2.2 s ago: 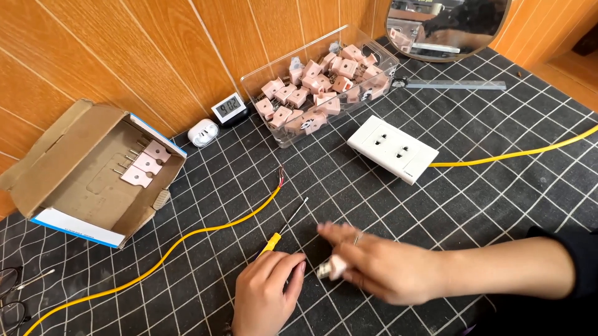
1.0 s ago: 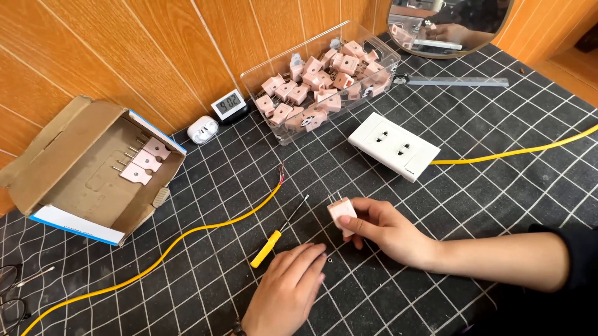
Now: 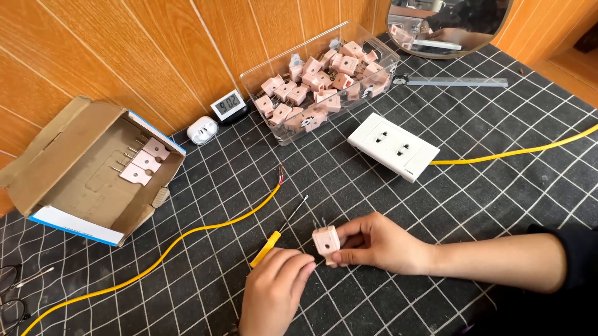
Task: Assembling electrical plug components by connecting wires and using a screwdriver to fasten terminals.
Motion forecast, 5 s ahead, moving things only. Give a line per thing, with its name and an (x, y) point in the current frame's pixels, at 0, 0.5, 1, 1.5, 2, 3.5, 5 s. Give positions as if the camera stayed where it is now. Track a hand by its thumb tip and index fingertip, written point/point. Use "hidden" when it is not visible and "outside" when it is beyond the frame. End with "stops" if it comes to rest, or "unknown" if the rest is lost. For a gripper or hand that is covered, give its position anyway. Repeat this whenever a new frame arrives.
pink two-pin plug: (326, 242) (324, 265) (300, 254) (313, 263) (324, 274) (338, 196) (333, 206)
yellow-handled screwdriver: (278, 232) (278, 232) (278, 232) (278, 232) (278, 232) (291, 256) (301, 264)
left hand: (313, 263)/(310, 260) (323, 279)/(312, 263) (299, 264)/(276, 234) (310, 272)/(287, 237) (322, 283)/(298, 241) (289, 268)/(285, 256) (302, 279)/(300, 266)
right hand: (334, 262)/(318, 247) (335, 289)/(319, 279) (336, 265)/(326, 254) (327, 258)/(324, 256) (330, 263)/(329, 273) (343, 211)/(338, 201) (340, 226)/(341, 214)

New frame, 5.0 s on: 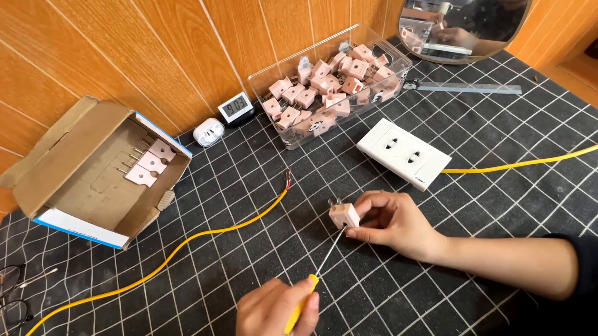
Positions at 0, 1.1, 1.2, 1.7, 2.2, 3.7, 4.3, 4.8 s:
yellow-handled screwdriver: (313, 278) (302, 260) (302, 264) (297, 260) (305, 266) (304, 269) (309, 269) (291, 259)
left hand: (314, 294)/(312, 279) (298, 273)/(300, 256) (299, 273)/(310, 269) (293, 271)/(292, 254) (308, 277)/(309, 275) (304, 276)/(305, 257) (312, 272)/(303, 262) (299, 262)/(294, 243)

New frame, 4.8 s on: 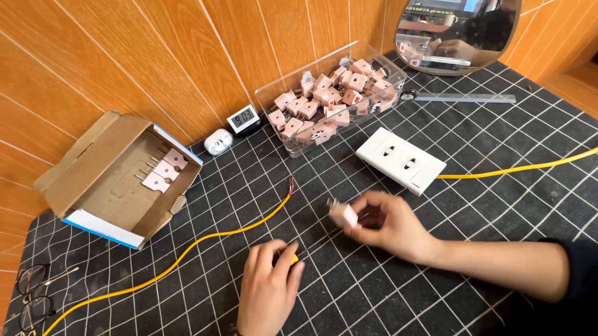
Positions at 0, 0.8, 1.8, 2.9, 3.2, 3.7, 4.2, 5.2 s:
pink two-pin plug: (343, 215) hidden (147, 195) stops
yellow-handled screwdriver: (293, 259) (298, 260) (298, 260) (298, 260) (294, 259) (289, 258) (302, 249) (298, 251)
pink two-pin plug: (292, 127) (292, 127) (292, 127) (293, 96) (355, 187) (345, 222) (355, 219) (346, 215)
left hand: (301, 262)/(297, 245) (137, 188)/(138, 185) (196, 179)/(200, 185) (292, 98)/(283, 94) (353, 210)/(340, 207) (281, 273)/(290, 248) (299, 263)/(299, 244) (287, 262)/(301, 252)
right hand: (347, 234)/(348, 217) (346, 266)/(342, 261) (345, 264)/(343, 261) (347, 254)/(343, 251) (370, 203)/(342, 209) (357, 212)/(329, 209) (356, 217)/(333, 203) (356, 211)/(332, 193)

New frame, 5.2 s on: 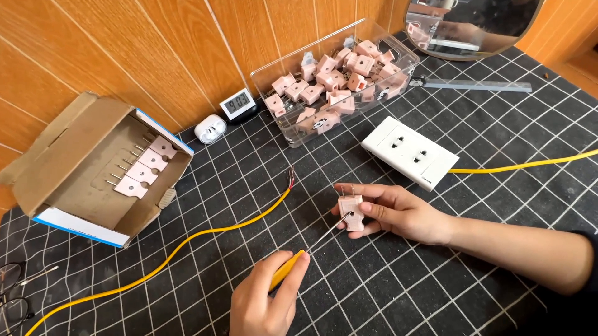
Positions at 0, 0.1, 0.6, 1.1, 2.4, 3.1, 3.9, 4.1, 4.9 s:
yellow-handled screwdriver: (301, 254) (302, 257) (312, 267) (312, 274) (293, 267) (298, 257) (299, 260) (295, 264) (296, 265)
pink two-pin plug: (351, 212) (352, 212) (357, 215) (358, 217) (362, 249) (357, 218) (355, 219) (352, 227) (353, 225)
left hand: (288, 265)/(304, 253) (293, 270)/(307, 257) (312, 279)/(316, 265) (304, 279)/(317, 265) (285, 268)/(294, 260) (292, 267)/(296, 250) (295, 273)/(293, 252) (276, 263)/(291, 257) (278, 265)/(293, 255)
right hand: (362, 207)/(335, 187) (362, 208)/(336, 188) (363, 206)/(338, 211) (364, 217)/(337, 211) (363, 277)/(343, 236) (359, 236)/(344, 201) (357, 235)/(342, 204) (357, 244)/(342, 209) (357, 240)/(341, 209)

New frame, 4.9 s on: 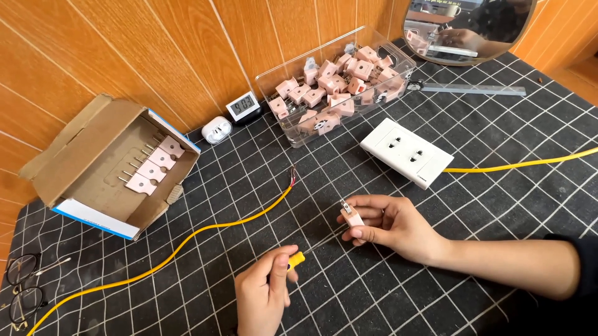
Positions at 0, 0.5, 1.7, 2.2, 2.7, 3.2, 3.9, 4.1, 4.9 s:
left hand: (281, 257)/(296, 250) (290, 260)/(288, 237) (280, 256)/(293, 243) (284, 262)/(281, 295) (285, 261)/(273, 292) (294, 262)/(280, 290) (306, 264)/(312, 250) (291, 259)/(299, 248) (299, 258)/(299, 246)
right hand: (356, 234)/(342, 205) (355, 235)/(343, 205) (354, 233)/(340, 209) (352, 232)/(340, 210) (352, 231)/(340, 209) (353, 227)/(341, 208) (355, 222)/(345, 199) (355, 225)/(346, 203) (353, 217)/(336, 204)

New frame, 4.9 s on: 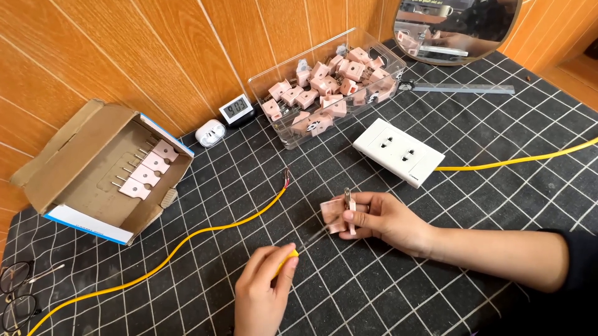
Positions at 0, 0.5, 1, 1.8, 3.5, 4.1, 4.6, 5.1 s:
pink two-pin plug: (350, 213) (359, 210) (367, 184) (348, 207) (356, 208) (351, 210) (349, 213) (350, 182)
pink plug cover half: (333, 214) (334, 214) (347, 191) hidden (355, 184) (355, 184) (355, 184) hidden
right hand: (346, 217)/(329, 204) (344, 218)/(334, 208) (355, 194)/(349, 181) (354, 209)/(340, 193) (424, 330)/(413, 305) (360, 224)/(361, 200) (360, 228)/(356, 206) (362, 191)/(363, 185)

